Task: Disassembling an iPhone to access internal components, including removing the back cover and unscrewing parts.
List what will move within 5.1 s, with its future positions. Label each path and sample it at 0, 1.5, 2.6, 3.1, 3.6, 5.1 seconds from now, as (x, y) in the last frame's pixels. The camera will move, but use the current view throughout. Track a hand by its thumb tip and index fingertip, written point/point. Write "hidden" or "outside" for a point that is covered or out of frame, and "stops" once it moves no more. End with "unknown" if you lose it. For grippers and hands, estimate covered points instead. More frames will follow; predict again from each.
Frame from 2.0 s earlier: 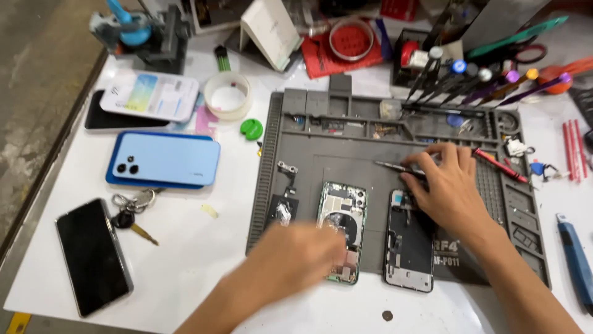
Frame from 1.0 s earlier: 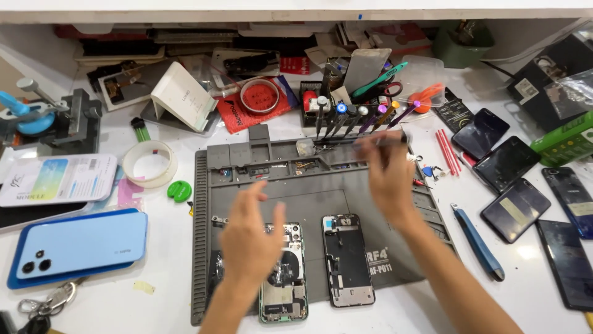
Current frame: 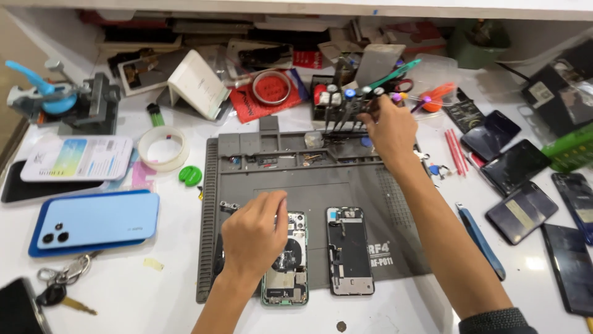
left hand: (282, 200)/(285, 199) (228, 160)/(224, 167) (155, 29)/(133, 20) (138, 39)/(137, 41) unknown
right hand: (363, 118)/(375, 111) (399, 114)/(406, 111) (341, 234)/(337, 214) (338, 215)/(339, 206) (318, 197)/(318, 193) (355, 208)/(352, 171)

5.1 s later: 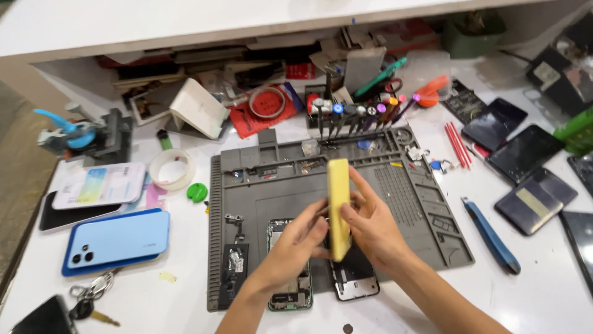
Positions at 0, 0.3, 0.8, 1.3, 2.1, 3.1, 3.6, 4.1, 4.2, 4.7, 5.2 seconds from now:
yellow iPhone: (339, 209) (314, 208) (344, 228) (361, 219) (368, 233) (383, 227) (375, 231) stops
mint green iPhone housing: (289, 266) (289, 266) (289, 266) (289, 266) (289, 266) (289, 266) (289, 266) (284, 252) (287, 249) (284, 227) (289, 242)
detached iPhone screen assembly: (355, 274) (355, 274) (355, 274) (355, 274) (355, 274) (331, 241) (321, 233) (308, 227) stops
left hand: (323, 220)/(332, 195) (296, 220)/(312, 205) (307, 234)/(315, 222) (321, 239)/(279, 206) (337, 223)/(334, 197) (344, 282)/(361, 267) (336, 284)/(354, 260) (306, 251)/(273, 237) (306, 247)/(274, 234) (258, 212)/(288, 203) (286, 225)/(288, 213)
right hand: (342, 205)/(342, 170) (342, 220)/(337, 188) (360, 209)/(353, 196) (363, 238)/(357, 194) (387, 189)/(345, 214) (388, 214)/(382, 194) (379, 226)/(377, 185) (378, 228)/(385, 208) (378, 226)/(383, 218) (377, 228)/(377, 200) (379, 227)/(373, 188)

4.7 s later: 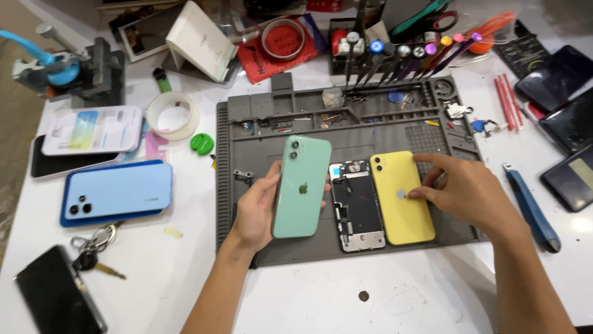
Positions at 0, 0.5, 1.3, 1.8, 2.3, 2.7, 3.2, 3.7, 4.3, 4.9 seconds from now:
mint green iPhone housing: (302, 187) (306, 201) (306, 203) (297, 201) (309, 208) (306, 208) (309, 190) (313, 190) (305, 199) (307, 202)
clear plastic film: (302, 223) (302, 223) (302, 223) (302, 223) (302, 223) (302, 223) (302, 223) (302, 223) (302, 223) (304, 203)
left hand: (279, 171)/(312, 162) (309, 186)/(309, 173) (302, 191)/(301, 177) (260, 162)/(318, 166) (273, 173)/(330, 178) (268, 174)/(324, 175) (317, 204)/(278, 160) (299, 189)/(288, 163) (277, 183)/(285, 174) (284, 182)/(291, 170)
right hand: (409, 194)/(410, 163) (412, 193)/(407, 150) (411, 194)/(405, 152) (406, 178)/(392, 168) (329, 262)/(316, 222) (322, 273)/(310, 225) (324, 249)/(334, 214) (325, 243)/(346, 211) (339, 218)/(336, 204) (307, 207)/(298, 186)

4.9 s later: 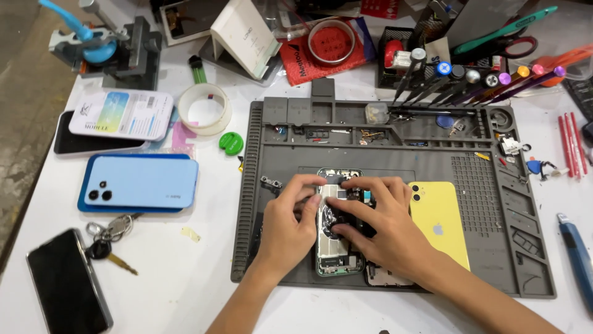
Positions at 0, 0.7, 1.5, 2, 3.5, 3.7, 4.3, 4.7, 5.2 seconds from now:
clear plastic film: (332, 221) (341, 221) (342, 226) (349, 232) (343, 239) (337, 237) (333, 224) (335, 227) (341, 214)
left hand: (316, 197)/(325, 186) (319, 201)/(327, 190) (320, 200)/(313, 185) (322, 205)/(310, 187) (309, 203)/(302, 184) (306, 203)/(301, 181) (302, 195)/(284, 168) (321, 208)/(289, 171) (322, 205)/(299, 176)
right hand: (335, 226)/(330, 203) (343, 211)/(343, 212) (324, 225)/(326, 210) (328, 223)/(330, 219) (341, 222)/(341, 238) (336, 238)/(345, 239) (333, 231)/(361, 211) (314, 244)/(346, 224) (337, 223)/(349, 226)

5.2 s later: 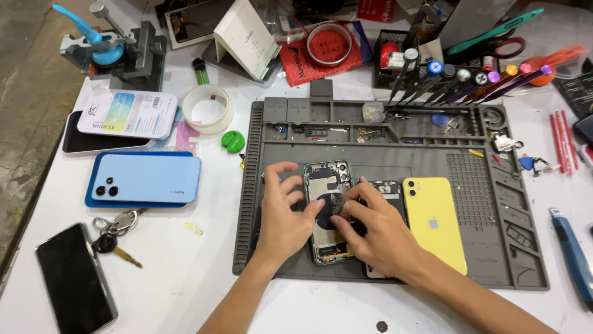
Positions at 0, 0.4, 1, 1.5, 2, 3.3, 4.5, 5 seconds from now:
mint green iPhone housing: (330, 212) (330, 211) (329, 214) (330, 213) (330, 213) (342, 213) (332, 200) (334, 206)
clear plastic film: (338, 206) (339, 205) (342, 200) (344, 197) (355, 181) (395, 145) (410, 154) (358, 145)
left hand: (321, 201)/(298, 173) (317, 203)/(294, 168) (316, 205)/(293, 169) (328, 215)/(301, 169) (325, 216)/(298, 169) (353, 191)/(315, 172) (306, 164)/(332, 133) (309, 168)/(338, 139)
right hand: (335, 218)/(346, 222) (343, 214)/(350, 218) (348, 203)/(355, 209) (349, 200)/(355, 206) (360, 186)/(365, 191) (399, 153)/(403, 155) (418, 156)/(406, 144) (308, 139)/(309, 125)

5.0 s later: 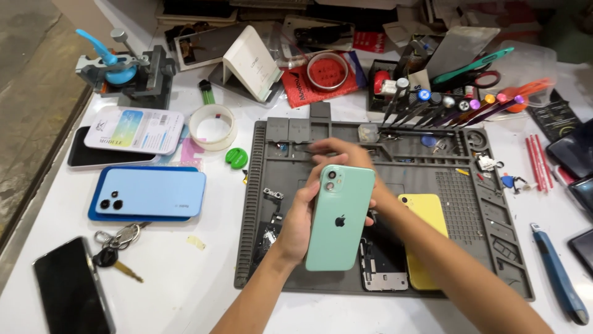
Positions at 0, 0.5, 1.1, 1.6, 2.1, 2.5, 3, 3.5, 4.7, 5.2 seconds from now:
mint green iPhone housing: (340, 219) (344, 225) (353, 232) (353, 232) (353, 232) stops
clear plastic film: (358, 163) (313, 155) stops
left hand: (317, 183)/(344, 157) (321, 187)/(353, 164) (340, 193)/(367, 180) (340, 194)/(368, 183) (341, 193)/(368, 185) (343, 193)/(370, 185) stops
right hand: (312, 157)/(312, 144) (390, 183)/(375, 176) (394, 200)/(387, 192) (394, 203)/(387, 195) (393, 203)/(387, 197) (394, 204)/(388, 198) (394, 205)/(388, 199) (395, 205)/(390, 200) stops

